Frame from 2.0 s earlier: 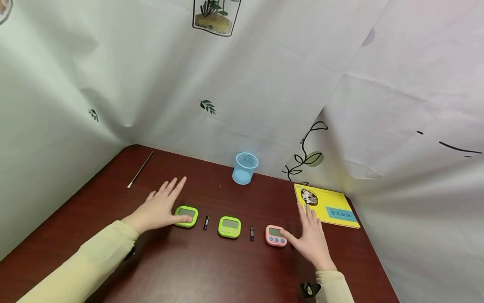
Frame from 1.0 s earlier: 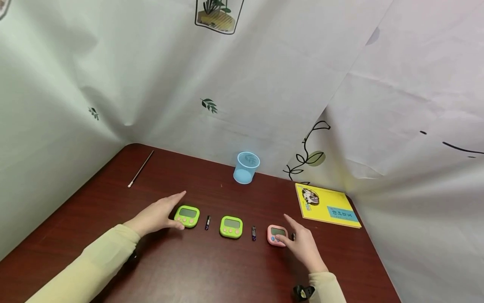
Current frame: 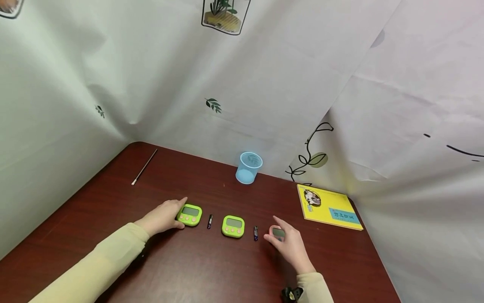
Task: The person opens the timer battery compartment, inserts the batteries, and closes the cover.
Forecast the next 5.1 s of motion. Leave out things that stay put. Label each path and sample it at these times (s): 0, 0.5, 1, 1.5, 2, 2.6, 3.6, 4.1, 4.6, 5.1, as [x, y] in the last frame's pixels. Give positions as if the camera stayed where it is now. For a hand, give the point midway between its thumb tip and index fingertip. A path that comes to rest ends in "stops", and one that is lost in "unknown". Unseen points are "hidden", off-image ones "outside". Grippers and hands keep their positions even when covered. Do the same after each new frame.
left hand: [179, 215] [179, 218] [179, 219] [178, 220] [178, 221] [177, 224] [176, 225] [176, 226] [177, 227] [179, 224]
right hand: [266, 228] [258, 227] [247, 226] [237, 226] [228, 225] [216, 224] [204, 222] [197, 221] [192, 222] [192, 224]

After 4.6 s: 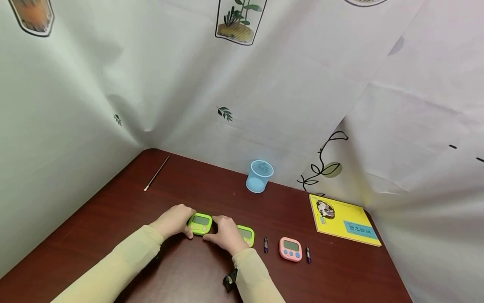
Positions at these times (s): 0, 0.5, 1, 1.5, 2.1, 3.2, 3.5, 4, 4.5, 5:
green digital timer: [200, 224] [201, 224] [200, 223] [203, 216] [208, 216] [218, 210] [216, 212] [214, 216] [213, 217] [211, 221]
left hand: [186, 234] [189, 231] [190, 227] [193, 218] [198, 217] [207, 210] [206, 209] [205, 218] stops
right hand: [202, 229] [202, 231] [202, 230] [205, 219] [208, 217] [218, 212] [215, 215] [212, 221] [212, 224] [211, 230]

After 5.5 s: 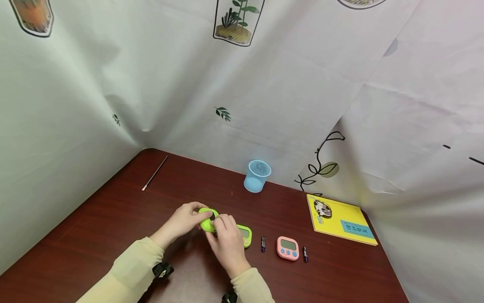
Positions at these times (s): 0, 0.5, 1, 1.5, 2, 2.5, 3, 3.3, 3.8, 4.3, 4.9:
green battery cover: hidden hidden [219, 219] [220, 221] [222, 223] [224, 223] [225, 225] [226, 226] [223, 224] [222, 229] [221, 236]
left hand: [205, 214] [206, 213] [208, 212] [208, 213] [211, 217] [214, 219] [215, 218] [213, 218] [211, 216] [209, 217] [206, 217]
right hand: [204, 230] [203, 231] [206, 233] [213, 222] [213, 227] [215, 228] [217, 229] [215, 229] [215, 226] [217, 225] [216, 232]

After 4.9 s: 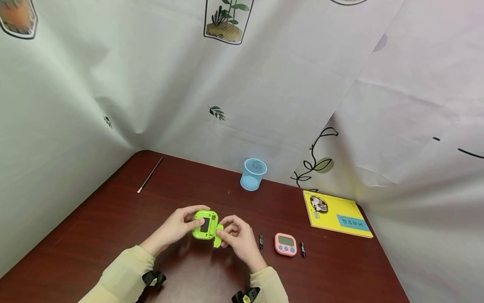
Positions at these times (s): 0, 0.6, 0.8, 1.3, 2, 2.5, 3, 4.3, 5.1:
green battery cover: [219, 236] [212, 254] [211, 258] [212, 266] stops
right hand: [213, 231] [206, 251] [205, 256] [206, 264] [207, 265] [205, 258] [208, 242] [210, 235] [210, 232]

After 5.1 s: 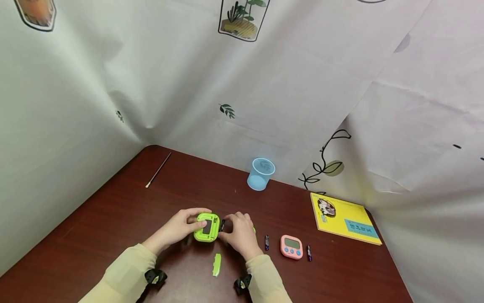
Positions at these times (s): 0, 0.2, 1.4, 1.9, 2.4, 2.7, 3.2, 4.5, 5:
green digital timer: [206, 227] [206, 227] [207, 230] [209, 232] [210, 232] [210, 233] [211, 239] [212, 237] [211, 235]
black AAA battery: [222, 226] [224, 227] [220, 234] [218, 235] [217, 237] [218, 236] [218, 241] [220, 237] [218, 236]
left hand: [204, 219] [204, 219] [205, 222] [208, 223] [208, 224] [208, 225] [211, 232] [210, 229] [209, 227]
right hand: [216, 230] [217, 231] [214, 238] [211, 241] [211, 242] [212, 241] [211, 242] [212, 237] [214, 246]

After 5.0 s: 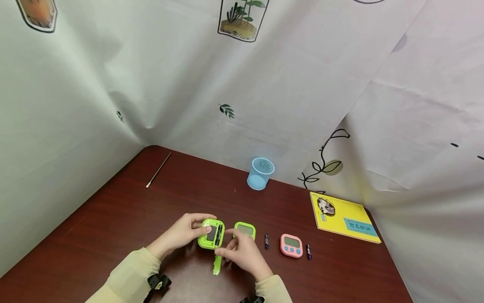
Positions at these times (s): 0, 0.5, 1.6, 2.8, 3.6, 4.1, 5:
green battery cover: [217, 264] [217, 264] [223, 256] [226, 238] stops
left hand: [209, 226] [210, 227] [210, 226] [213, 229] [215, 231] [216, 232] [219, 231]
right hand: [214, 245] [210, 266] [215, 259] [222, 234] [222, 238] [220, 243] [224, 243]

